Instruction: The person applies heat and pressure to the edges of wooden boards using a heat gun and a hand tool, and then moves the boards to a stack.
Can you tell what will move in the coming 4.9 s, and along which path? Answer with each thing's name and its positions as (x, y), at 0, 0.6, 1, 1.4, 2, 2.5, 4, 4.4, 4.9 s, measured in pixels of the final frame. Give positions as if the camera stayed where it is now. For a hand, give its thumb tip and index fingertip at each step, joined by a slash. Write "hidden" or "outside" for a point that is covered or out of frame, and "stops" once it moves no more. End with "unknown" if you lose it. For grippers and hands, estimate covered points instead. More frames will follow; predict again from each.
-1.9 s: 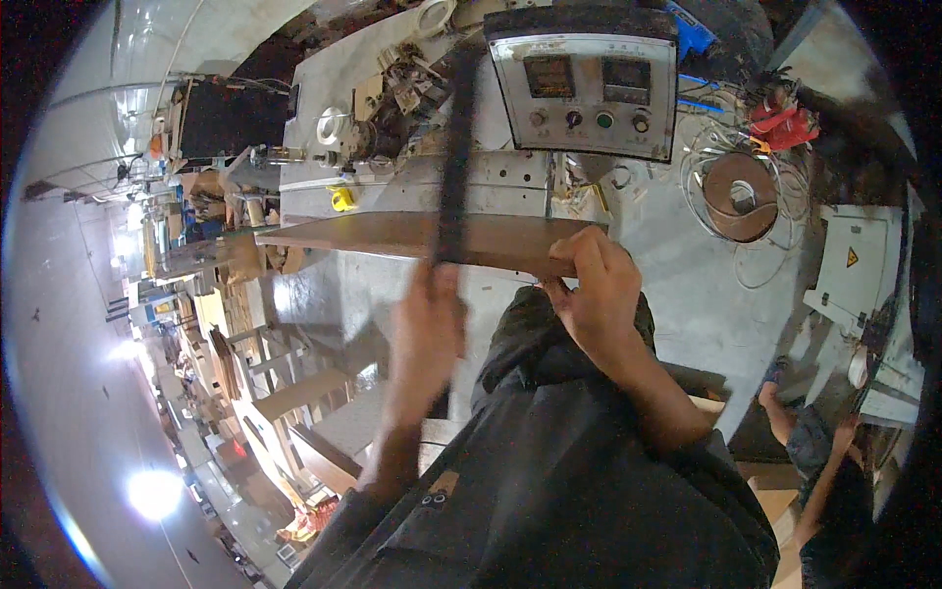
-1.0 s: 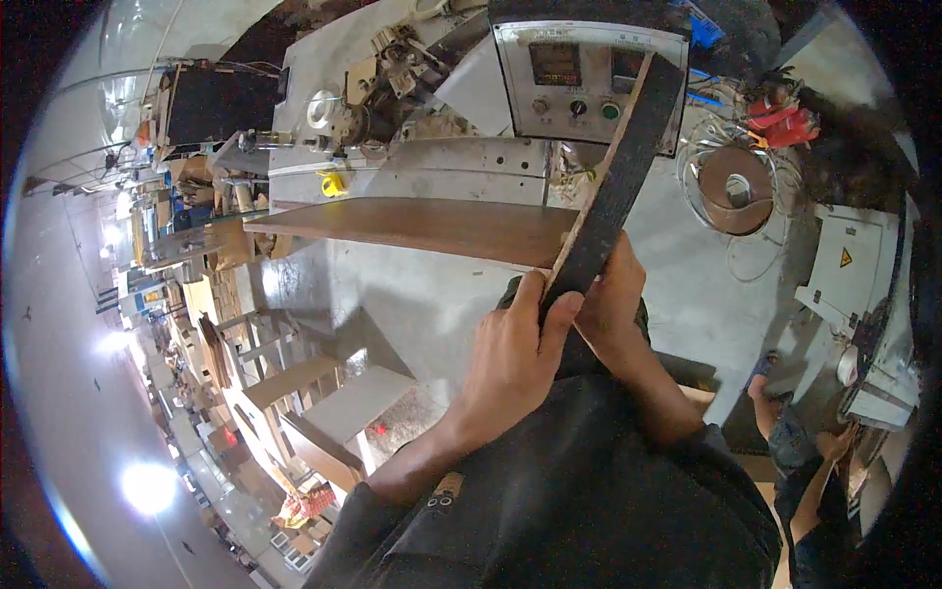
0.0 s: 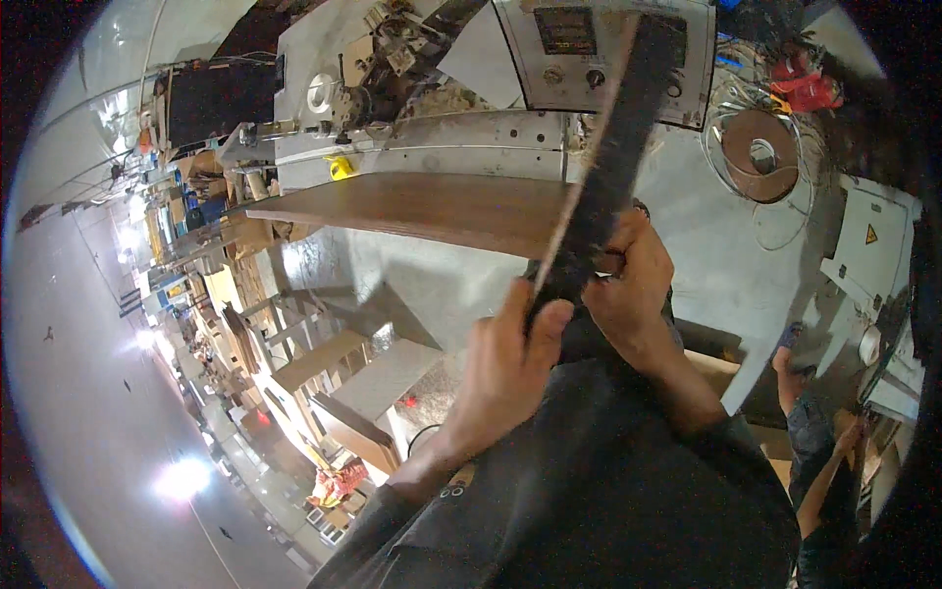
long flat black sanding stick: (603, 191) (432, 191) (431, 182) (570, 192) (503, 188) (558, 179) (401, 184) (363, 197) (490, 182)
left hand: (538, 289)/(529, 303) (440, 265)/(440, 281) (426, 235)/(436, 263) (529, 280)/(513, 290) (484, 262)/(481, 284) (530, 282)/(513, 295) (407, 242)/(419, 262) (368, 224)/(387, 250) (479, 260)/(478, 270)
right hand: (568, 263)/(592, 233) (568, 261)/(593, 232) (574, 247)/(600, 222) (571, 243)/(597, 223) (566, 248)/(591, 221) (576, 247)/(597, 230) (567, 246)/(595, 220) (572, 243)/(598, 221) (564, 240)/(594, 216)

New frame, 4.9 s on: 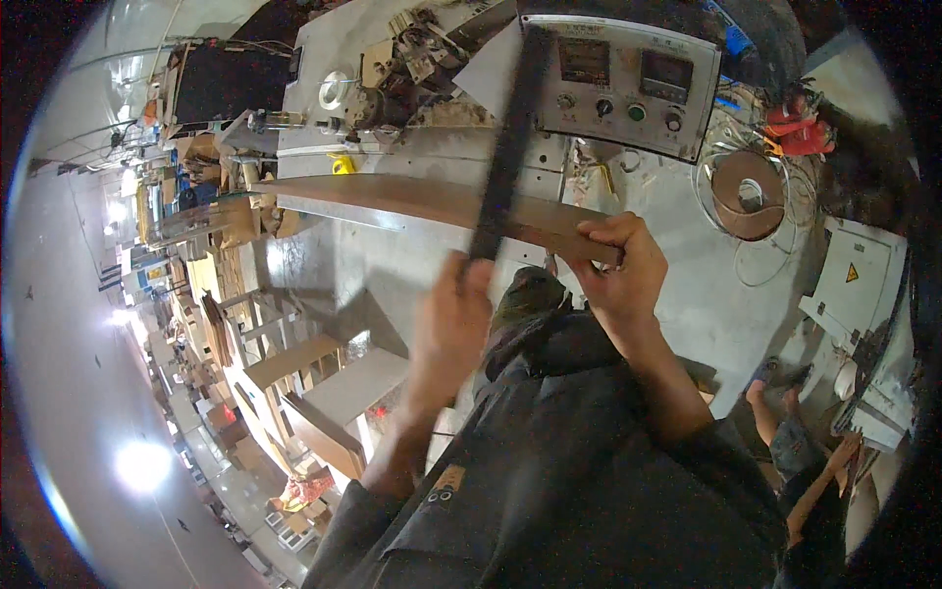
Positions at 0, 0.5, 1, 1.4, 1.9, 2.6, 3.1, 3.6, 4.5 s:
wood-grain board with rounded corners: (442, 205) (435, 207) (438, 206) (414, 215) (401, 216) (451, 202) (472, 173) (538, 243) (643, 403)
long flat black sanding stick: (499, 191) (604, 213) (520, 198) (353, 196) (367, 251) (343, 166) (339, 201) hidden hidden
left hand: (483, 263)/(477, 274) (528, 289)/(516, 293) (483, 273)/(475, 277) (341, 215)/(346, 236) (354, 248)/(367, 254) (315, 191)/(323, 181) (318, 163)/(333, 148) (270, 130)/(295, 101) (186, 259)/(224, 188)
right hand: (562, 252)/(592, 231) (566, 254)/(595, 236) (574, 247)/(598, 236) (585, 256)/(608, 247) (590, 247)/(625, 241) (625, 242)/(670, 203) (591, 225)/(646, 202) (664, 424)/(746, 413) (735, 508)/(785, 486)

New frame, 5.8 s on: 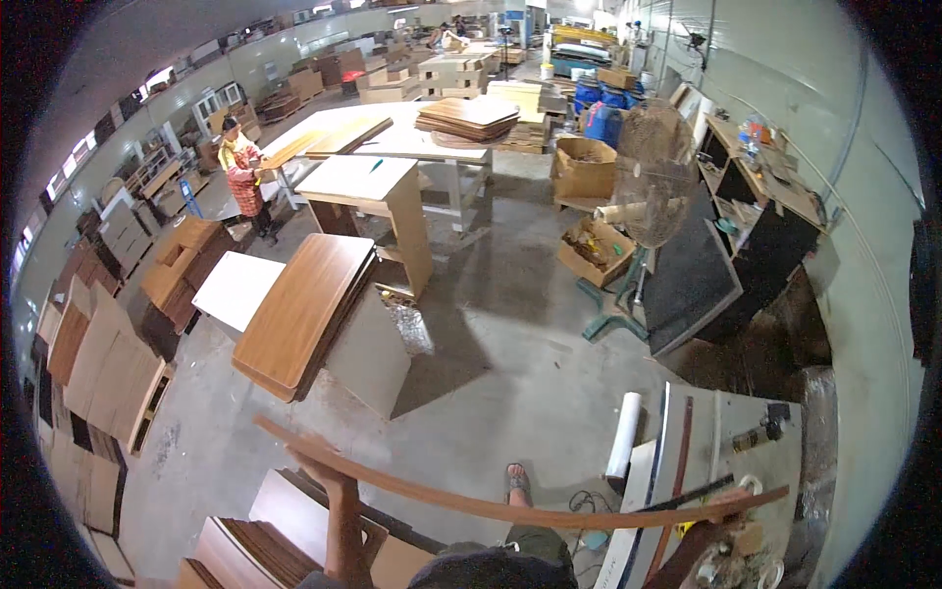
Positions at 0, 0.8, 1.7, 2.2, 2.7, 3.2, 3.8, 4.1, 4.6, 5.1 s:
wood-grain board with rounded corners: (508, 511) (360, 384) (302, 321) (291, 309) (331, 347) (295, 320) (284, 336) stops
left hand: (287, 456)/(309, 441) (246, 519)/(232, 521) (243, 391)/(244, 409) (251, 384)/(245, 396) (312, 401)/(305, 418) (430, 481)/(438, 486) (499, 542)/(500, 539) outside/(532, 587) outside outside
right hand: (720, 503)/(743, 490) (452, 249)/(468, 234) (318, 256)/(328, 247) (322, 265)/(325, 247) (330, 262)/(334, 247) (291, 378)/(297, 379) (373, 472)/(382, 467) (398, 507)/(401, 498) outside (422, 588)/(419, 581)

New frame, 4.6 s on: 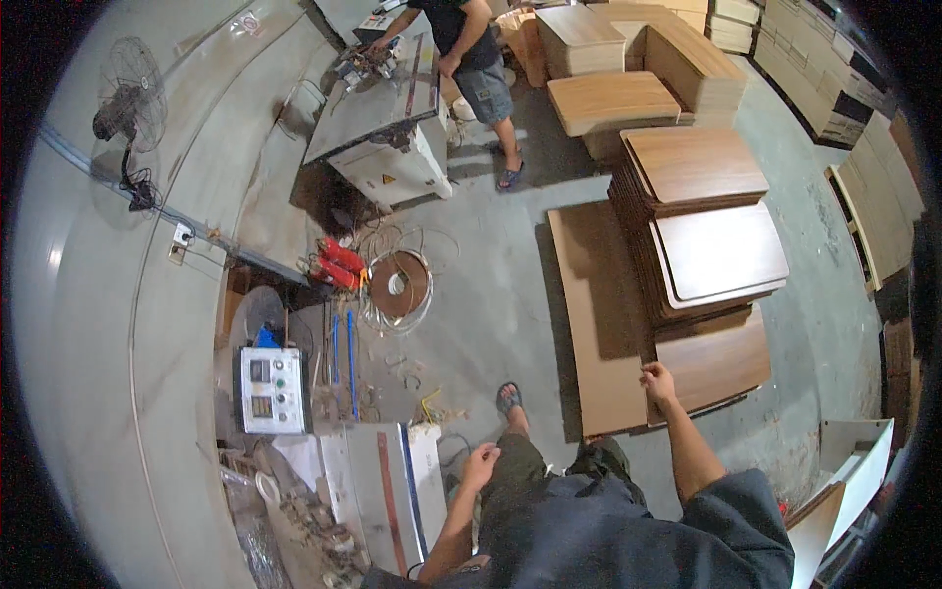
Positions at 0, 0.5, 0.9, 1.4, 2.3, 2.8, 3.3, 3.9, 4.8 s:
wood-grain board with rounded corners: (721, 250) (721, 250) (721, 250) (721, 250) (714, 263) (719, 262) (730, 246) (742, 188) (390, 327)
left hand: (499, 447)/(496, 443) (439, 308)/(441, 309) (469, 290)/(472, 293) (507, 270)/(500, 277) (651, 222)/(653, 224) (670, 235)/(669, 237) (689, 192)/(689, 191) (633, 162)/(631, 179) (393, 398)/(420, 368)
right hand: (646, 373)/(644, 371) (604, 441)/(609, 442) (621, 353)/(624, 358) (673, 302)/(679, 314) (668, 304)/(686, 316) (724, 328)/(719, 343) (726, 310)/(712, 316) (729, 290)/(724, 309) (467, 203)/(484, 176)

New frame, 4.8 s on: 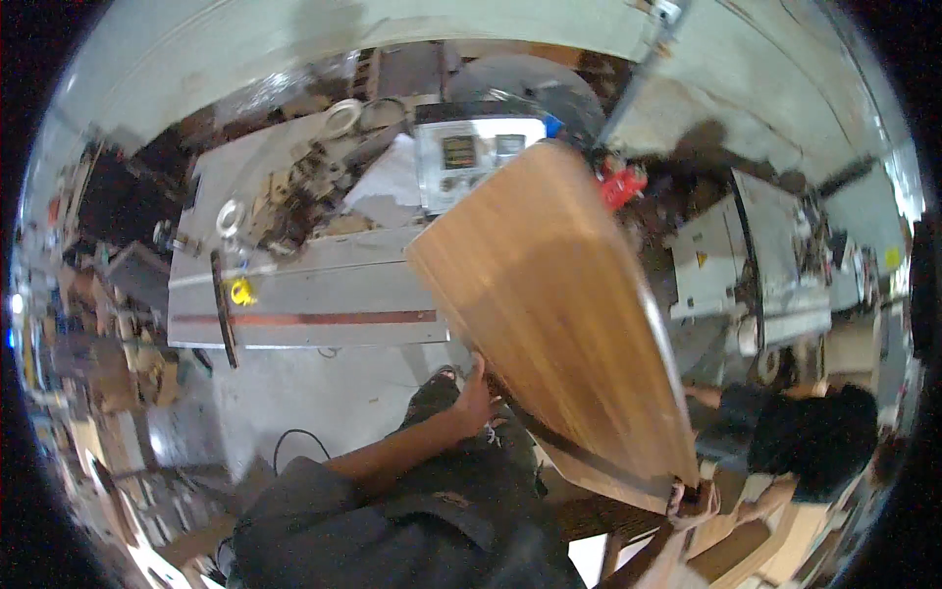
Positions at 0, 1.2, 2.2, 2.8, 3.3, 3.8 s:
wood-grain board with rounded corners: (559, 324) (329, 273) (320, 252) (330, 254) (341, 258) (353, 283)
left hand: (479, 348)/(510, 364) (345, 297)/(384, 281) (347, 263)/(333, 239) (347, 262)/(327, 250) (339, 274)/(321, 261) (317, 283)/(316, 264)
right hand: (674, 479)/(690, 487) (451, 268)/(488, 254) (438, 265)/(438, 240) (431, 263)/(437, 249) (435, 264)/(443, 246) (550, 164)/(558, 169)

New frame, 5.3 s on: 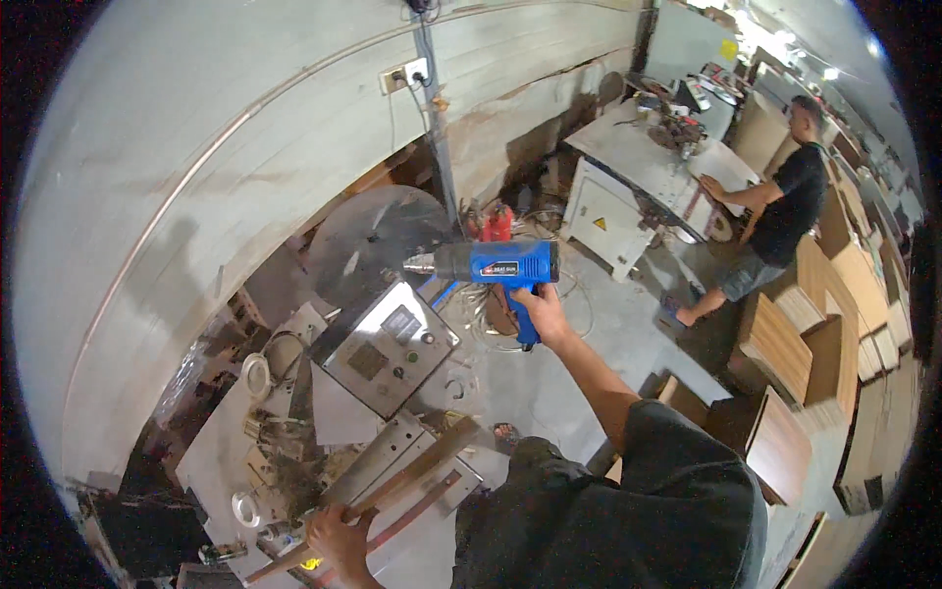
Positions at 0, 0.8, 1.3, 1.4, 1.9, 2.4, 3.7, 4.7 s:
wood-grain board with rounded corners: (380, 498) (383, 501) (373, 512) (369, 508) (366, 519) (365, 522) (370, 518) (372, 515)
blue heat gun: (500, 264) (544, 347) (520, 326) (528, 317) (568, 324) (574, 294) (523, 405) (528, 413)
right hand: (511, 288)/(513, 281) (554, 362)/(558, 354) (558, 337)/(554, 310) (573, 333)/(563, 306) (617, 329)/(606, 284) (622, 302)/(612, 258) (606, 394)/(589, 342) (612, 393)/(601, 342)

